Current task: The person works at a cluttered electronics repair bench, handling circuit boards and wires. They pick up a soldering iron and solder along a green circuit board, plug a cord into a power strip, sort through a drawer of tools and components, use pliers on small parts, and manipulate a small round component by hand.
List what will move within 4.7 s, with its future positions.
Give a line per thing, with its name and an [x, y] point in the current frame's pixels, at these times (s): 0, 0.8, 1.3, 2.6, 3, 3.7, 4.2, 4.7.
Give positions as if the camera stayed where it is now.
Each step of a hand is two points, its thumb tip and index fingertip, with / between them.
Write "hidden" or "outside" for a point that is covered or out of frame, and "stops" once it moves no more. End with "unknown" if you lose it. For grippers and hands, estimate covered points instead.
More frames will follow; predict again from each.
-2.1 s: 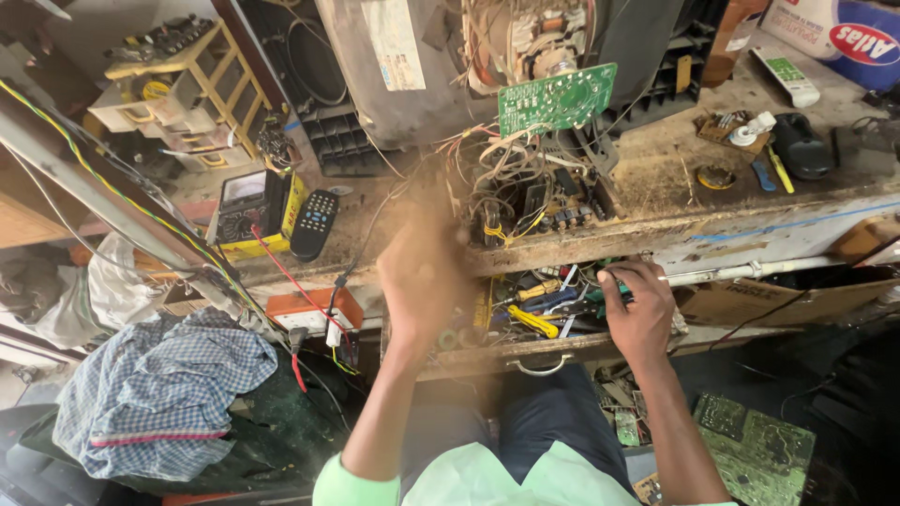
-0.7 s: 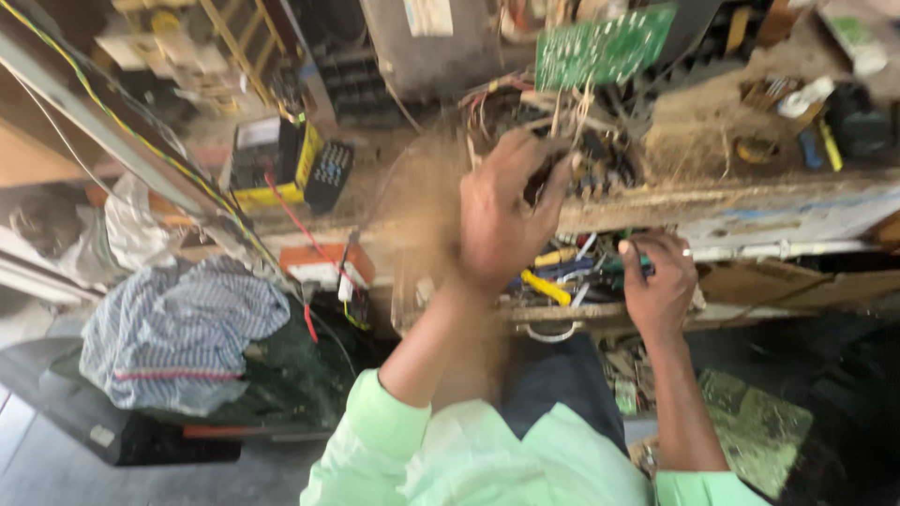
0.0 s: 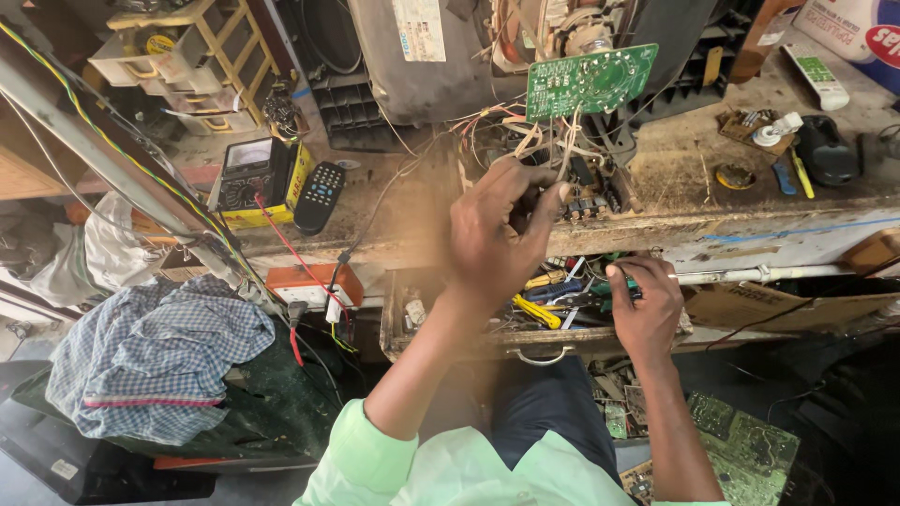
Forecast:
left hand: [559, 186]/[551, 180] [533, 180]/[523, 176] [451, 268]/[458, 251] [467, 324]/[466, 315] [467, 325]/[464, 316] [469, 323]/[465, 314] [360, 331]/[358, 326] [299, 317]/[287, 315]
right hand: [611, 268]/[617, 264] [609, 268]/[617, 266] [611, 265]/[617, 263] [552, 259]/[551, 230] [553, 269]/[552, 239] [561, 294]/[556, 278] [556, 308]/[549, 299] [548, 305]/[540, 294]

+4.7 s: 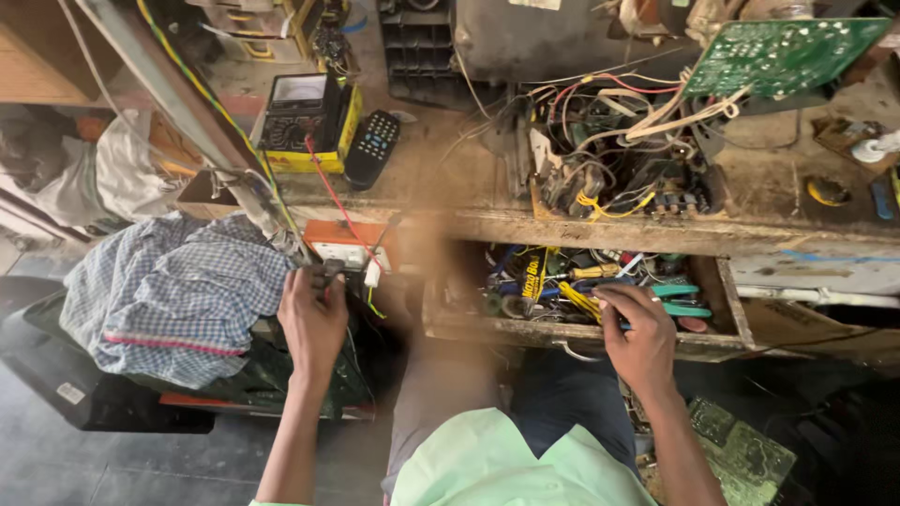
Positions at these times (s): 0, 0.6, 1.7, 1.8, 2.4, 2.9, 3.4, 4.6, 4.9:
grey power plug with cord: [323, 273] [328, 270] [330, 266] [330, 265] [329, 266] [324, 288] [556, 397] hidden hidden
left hand: [337, 277]/[324, 273] [335, 279]/[323, 275] [330, 267]/[320, 266] [330, 266]/[321, 265] [333, 267]/[319, 268] [337, 294]/[326, 293] [564, 428]/[565, 406] [602, 253]/[595, 210] [599, 241]/[595, 213]
right hand: [605, 303]/[598, 290] [606, 304]/[598, 291] [603, 304]/[600, 290] [603, 305]/[600, 290] [602, 305]/[598, 291] [606, 306]/[601, 293] [656, 260]/[653, 238] [627, 243]/[647, 208] [626, 246]/[644, 207]

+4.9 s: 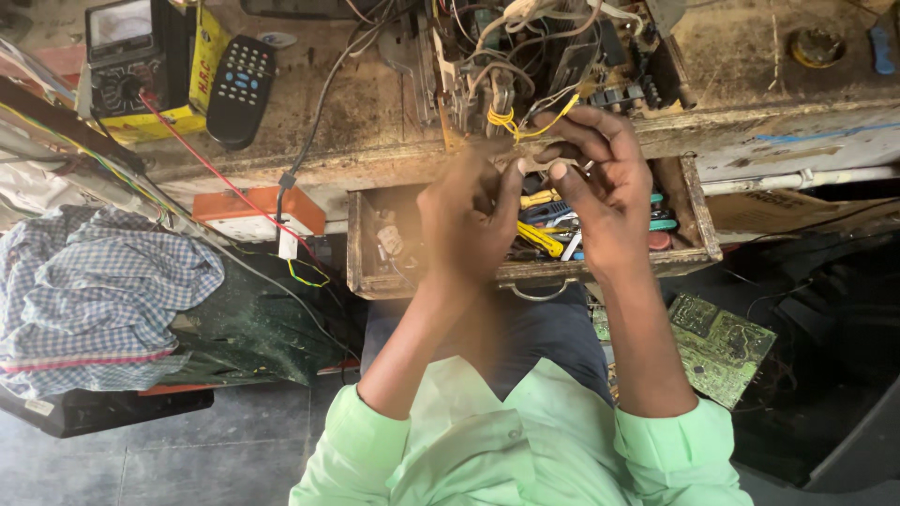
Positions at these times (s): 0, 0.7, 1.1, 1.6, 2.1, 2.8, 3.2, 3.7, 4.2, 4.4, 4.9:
left hand: [521, 165]/[508, 130] [521, 167]/[527, 147] [518, 164]/[522, 144] [508, 165]/[513, 132] [508, 158]/[513, 123] [517, 159]/[520, 119] [522, 164]/[535, 114] [518, 144]/[527, 122] [524, 147]/[519, 124] [524, 150]/[521, 124] [514, 151]/[516, 110]
right hand: [554, 166]/[575, 111] [555, 147]/[553, 134] [560, 137]/[561, 129] [547, 159]/[534, 100] [528, 151]/[541, 102] [533, 136]/[546, 107] [532, 130]/[555, 115] [535, 128]/[580, 110] [537, 128]/[584, 98] [539, 131]/[587, 97] [537, 133]/[580, 94]

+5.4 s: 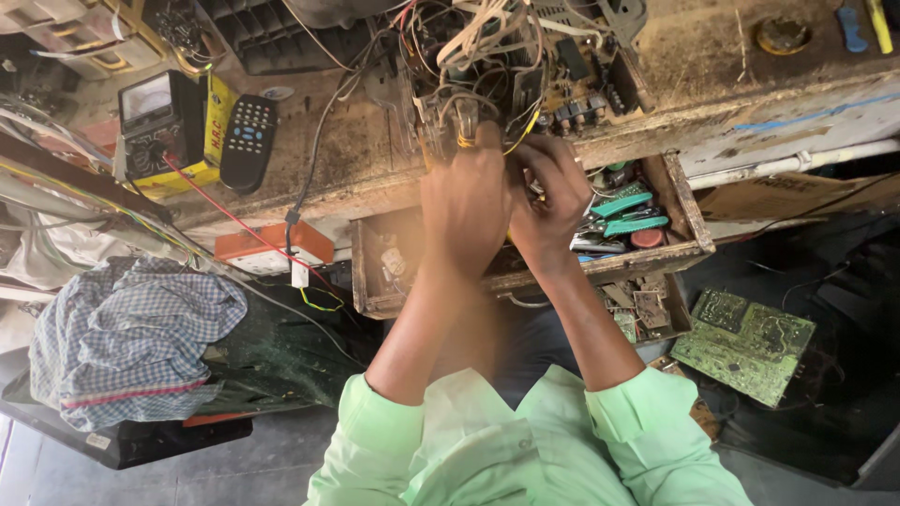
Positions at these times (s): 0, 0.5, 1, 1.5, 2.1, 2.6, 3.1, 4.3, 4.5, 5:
large green circuit board: [523, 87] [523, 87] [523, 87] [523, 88] [539, 146] [536, 165] [524, 104] [535, 103] [523, 98] [503, 105]
left hand: [500, 167]/[489, 147] [498, 167]/[487, 141] [429, 186]/[423, 174] [422, 186]/[421, 147] [445, 244]/[439, 214] [412, 242]/[406, 219] [381, 119]/[372, 73] [438, 34]/[450, 13] [434, 33]/[438, 6] [435, 31]/[436, 10]
right hand: [514, 161]/[517, 151] [505, 164]/[512, 149] [532, 179]/[536, 175] [641, 95]/[647, 76] [698, 143]/[690, 168] [725, 136]/[736, 179] outside/[744, 47] outside outside unknown

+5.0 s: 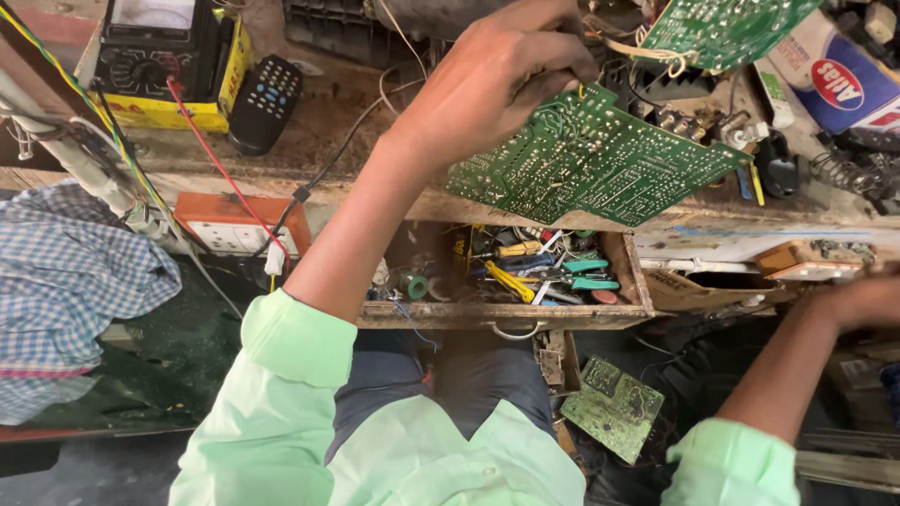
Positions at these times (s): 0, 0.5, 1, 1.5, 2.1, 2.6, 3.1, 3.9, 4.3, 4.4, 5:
black-handled soldering iron: hidden [662, 224] [647, 216] [649, 216] [651, 210] [657, 212] [653, 211] [778, 176] [768, 171] [770, 173] [823, 151]
left hand: [567, 82]/[580, 67] [571, 86]/[584, 69] [574, 86]/[584, 73] [568, 84]/[579, 69] [563, 80]/[578, 66] [573, 64]/[574, 42] [573, 60]/[568, 45] [568, 53]/[568, 33] [496, 84]/[491, 72] [490, 96]/[487, 91] [494, 58]/[489, 64]

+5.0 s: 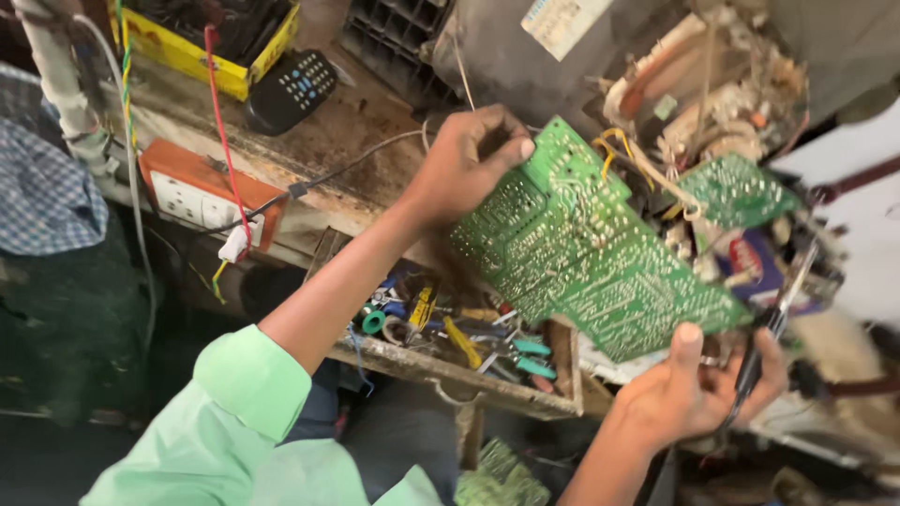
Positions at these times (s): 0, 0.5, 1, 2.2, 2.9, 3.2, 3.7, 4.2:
black-handled soldering iron: [771, 323] [766, 322] [761, 318] [757, 318] stops
left hand: [529, 145]/[522, 147] [540, 166]/[591, 155] [602, 155]/[610, 141] [600, 144]/[610, 134] [595, 136]/[603, 132] [591, 129]/[606, 128] stops

